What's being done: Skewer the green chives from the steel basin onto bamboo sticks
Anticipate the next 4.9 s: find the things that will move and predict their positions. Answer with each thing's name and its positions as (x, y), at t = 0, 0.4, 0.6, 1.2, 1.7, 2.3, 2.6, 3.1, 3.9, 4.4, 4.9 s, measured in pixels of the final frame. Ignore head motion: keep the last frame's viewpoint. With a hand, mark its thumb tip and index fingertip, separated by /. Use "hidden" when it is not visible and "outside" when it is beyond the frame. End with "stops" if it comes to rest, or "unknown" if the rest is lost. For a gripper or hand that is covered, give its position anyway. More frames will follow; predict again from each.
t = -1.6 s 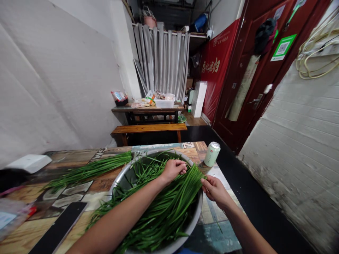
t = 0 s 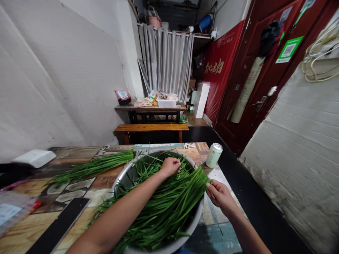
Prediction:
bunch of green chives: (176, 200) (176, 199) (176, 199) (176, 199) (176, 199) (176, 199) (176, 198) (173, 188) (176, 195) stops
thin bamboo skewer: (204, 176) (202, 173) (202, 172) (202, 172) (202, 173) (202, 173) (201, 172) (198, 167) (204, 171) stops
left hand: (181, 164)/(183, 167) (184, 163)/(185, 161) (186, 165)/(188, 163) (188, 166)/(190, 163) (189, 167)/(190, 164) (190, 170)/(192, 166) (195, 174)/(198, 172) (188, 164)/(191, 165) (183, 155)/(183, 158) (196, 163)/(194, 164) (194, 161)/(193, 161)
right hand: (205, 183)/(208, 189) (204, 179)/(208, 186) (204, 178)/(208, 185) (204, 179)/(207, 185) (204, 179)/(207, 185) (204, 180)/(207, 186) (204, 181)/(204, 183) (208, 175)/(205, 181) (218, 182)/(213, 184) (214, 180)/(209, 182) (215, 180)/(210, 183)

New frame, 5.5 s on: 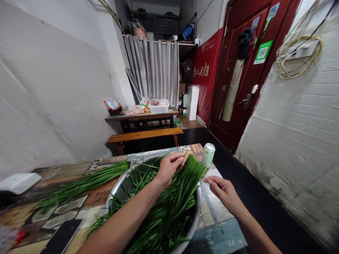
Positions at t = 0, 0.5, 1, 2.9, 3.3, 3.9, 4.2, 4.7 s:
bunch of green chives: (176, 199) (175, 199) (175, 200) (174, 217) (174, 217) (177, 213) (176, 211) (173, 208)
thin bamboo skewer: (197, 171) (197, 172) (197, 172) hidden hidden (209, 190) (207, 185) (204, 181)
right hand: (208, 181)/(204, 184) (208, 181)/(204, 184) (208, 182)/(204, 185) (210, 212)/(207, 215) (214, 216)/(210, 213) (208, 198)/(207, 200) (206, 192)/(207, 196) (203, 188)/(205, 192)

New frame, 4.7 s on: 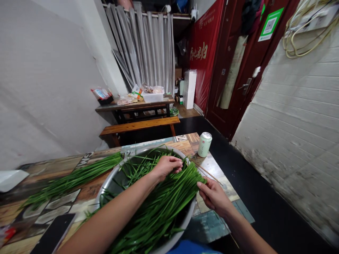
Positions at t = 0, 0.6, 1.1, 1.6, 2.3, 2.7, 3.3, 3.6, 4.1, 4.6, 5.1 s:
bunch of green chives: (167, 201) (167, 200) (166, 200) (166, 201) (174, 212) (176, 209) (171, 200) stops
thin bamboo skewer: (198, 174) (197, 174) (197, 174) (196, 174) (205, 187) (211, 188) (200, 175) (198, 173) stops
left hand: (184, 163)/(183, 163) (185, 163)/(184, 165) (185, 163)/(185, 165) (184, 164)/(185, 167) (176, 197)/(183, 195) (177, 173)/(177, 172) (182, 161)/(182, 161) (185, 166)/(185, 163) (185, 166)/(186, 163) (184, 166)/(186, 163) (185, 170)/(186, 163)
right hand: (197, 181)/(199, 185) (197, 181)/(200, 185) (197, 181)/(199, 186) (197, 181)/(199, 186) (203, 196)/(206, 200) (210, 199)/(210, 202) (200, 184)/(204, 188) (198, 182)/(202, 185) (198, 182)/(202, 186) (198, 182)/(202, 186) (197, 184)/(200, 187)

